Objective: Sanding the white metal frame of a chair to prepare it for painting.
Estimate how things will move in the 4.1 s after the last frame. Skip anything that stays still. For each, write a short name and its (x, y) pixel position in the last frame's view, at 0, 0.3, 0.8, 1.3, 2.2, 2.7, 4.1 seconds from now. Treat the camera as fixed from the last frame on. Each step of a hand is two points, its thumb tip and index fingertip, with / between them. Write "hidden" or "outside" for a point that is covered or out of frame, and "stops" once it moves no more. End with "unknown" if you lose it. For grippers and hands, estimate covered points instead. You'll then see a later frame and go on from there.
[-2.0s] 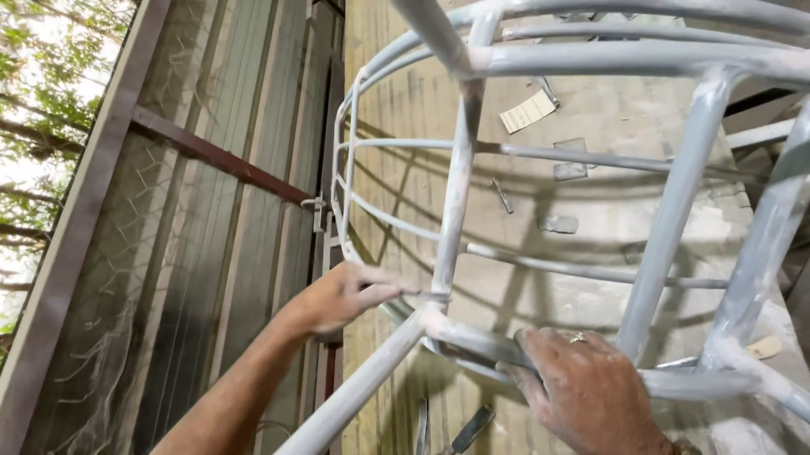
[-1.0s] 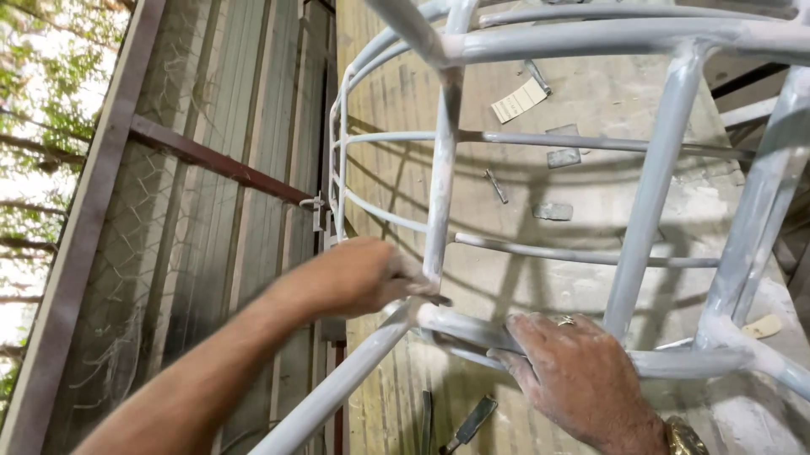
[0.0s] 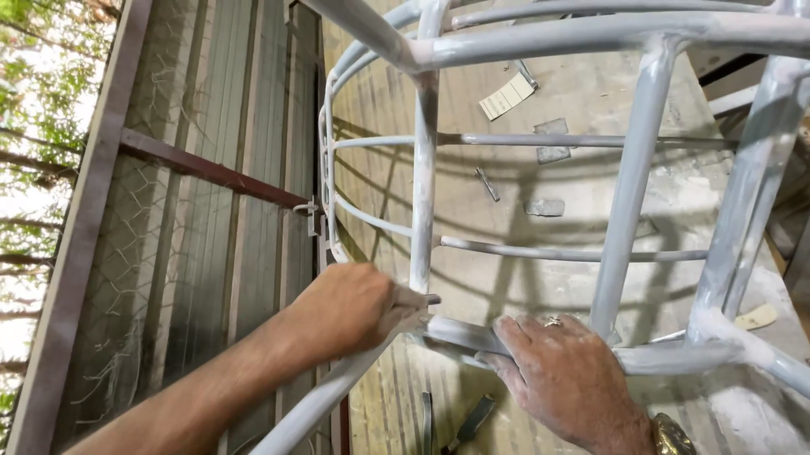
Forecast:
folded sandpaper strip: (428, 300) (431, 295) (424, 289) (441, 277) (427, 293) (445, 269) (439, 445)
left hand: (417, 307)/(419, 295) (417, 292)/(427, 286) (415, 315)/(416, 299) (431, 289)/(436, 287) (416, 299)/(419, 296) (431, 282)/(438, 279) (440, 452)/(436, 439)
right hand: (485, 363)/(500, 325) (486, 364)/(501, 322) (486, 361)/(500, 319) (487, 362)/(502, 319) (489, 359)/(506, 324) (488, 359)/(504, 319) outside/(461, 432)

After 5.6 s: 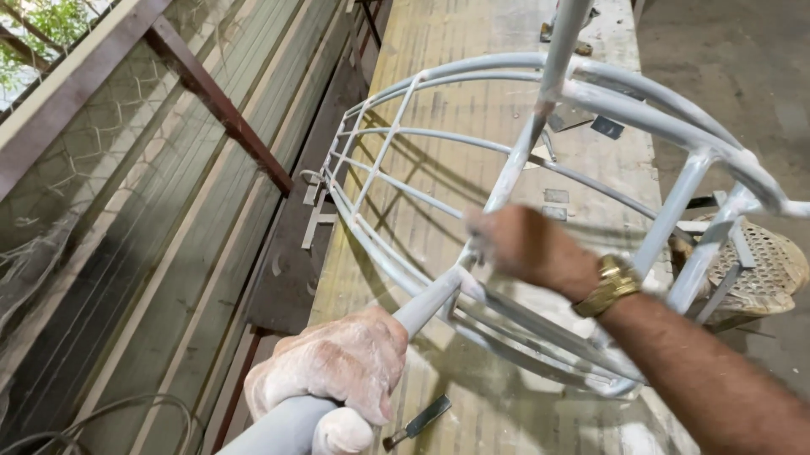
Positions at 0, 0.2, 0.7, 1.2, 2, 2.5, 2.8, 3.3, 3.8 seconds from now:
folded sandpaper strip: (478, 243) (472, 249) (478, 248) (477, 250) (475, 250) (478, 241) (463, 260) stops
right hand: (469, 239)/(479, 241) (462, 242)/(475, 240) (476, 239)/(477, 243) (472, 245)/(477, 248) (457, 241)/(474, 237) (456, 231)/(472, 231) (453, 247)/(471, 246) (447, 249)/(460, 245) (447, 248)/(463, 241)

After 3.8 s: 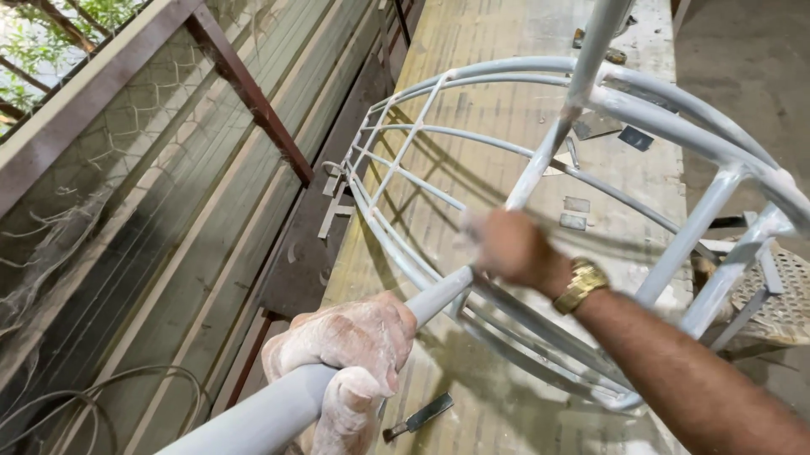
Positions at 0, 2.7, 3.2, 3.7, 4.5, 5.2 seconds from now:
folded sandpaper strip: (473, 253) hidden hidden (528, 209) (500, 262) (538, 350)
right hand: (463, 238)/(480, 234) (434, 234)/(450, 227) (448, 240)/(470, 241) (521, 190)/(540, 202) (515, 262)/(527, 259) (564, 384)/(557, 375)

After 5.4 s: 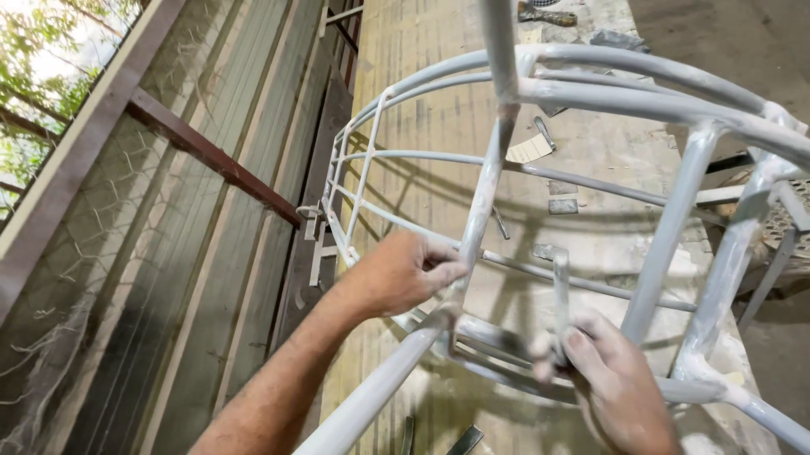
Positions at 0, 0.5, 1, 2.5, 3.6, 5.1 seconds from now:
folded sandpaper strip: (561, 301) (495, 257) (433, 310) (455, 297) (460, 296) (448, 292)
left hand: (461, 276)/(460, 279) (491, 277)/(492, 297) (421, 320)/(430, 313) (447, 296)/(445, 303) (436, 298)/(446, 295) (423, 297)/(439, 291)
right hand: (569, 336)/(549, 331) (506, 278)/(478, 288) (523, 370)/(532, 346) (514, 365)/(524, 343) stops

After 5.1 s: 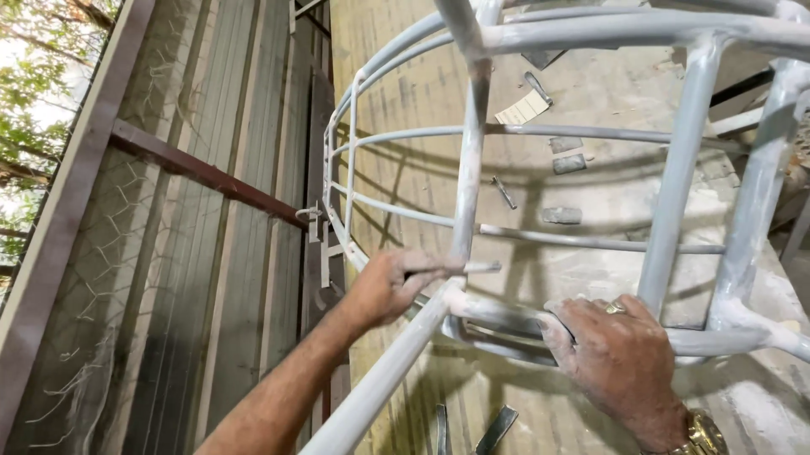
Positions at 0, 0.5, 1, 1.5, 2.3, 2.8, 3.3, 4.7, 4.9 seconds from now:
folded sandpaper strip: (466, 268) (444, 274) (370, 270) (463, 278) (469, 283) (476, 274) (472, 262) (358, 341) (385, 376)
left hand: (440, 276)/(456, 267) (427, 277)/(444, 270) (360, 280)/(378, 275) (454, 280)/(461, 277) (456, 282)/(467, 276) (465, 274)/(474, 268) (457, 272)/(462, 264) (345, 355)/(356, 345) (369, 384)/(380, 374)
right hand: (549, 331)/(557, 304) (548, 321)/(561, 301) (546, 326)/(557, 307) (547, 324)/(561, 306) (576, 285)/(575, 278) unknown

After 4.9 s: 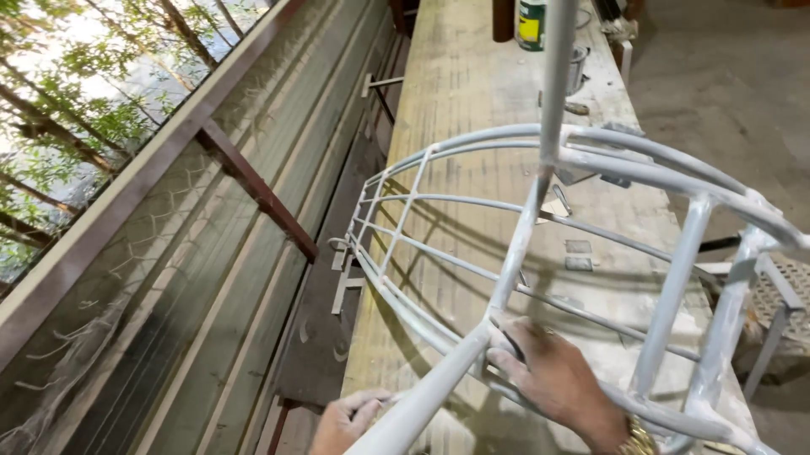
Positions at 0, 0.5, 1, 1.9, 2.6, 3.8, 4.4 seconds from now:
folded sandpaper strip: (390, 399) (433, 453) outside (511, 318) (458, 305) hidden (460, 312)
left hand: (375, 403)/(385, 396) (402, 439)/(410, 429) outside (509, 311)/(510, 311) (441, 306)/(454, 302) (498, 317)/(487, 316) (458, 306)/(458, 308)
right hand: (502, 357)/(507, 325) (497, 359)/(514, 331) outside (543, 380)/(567, 346) (541, 380)/(562, 370) (542, 379)/(560, 370) (538, 381)/(565, 376)

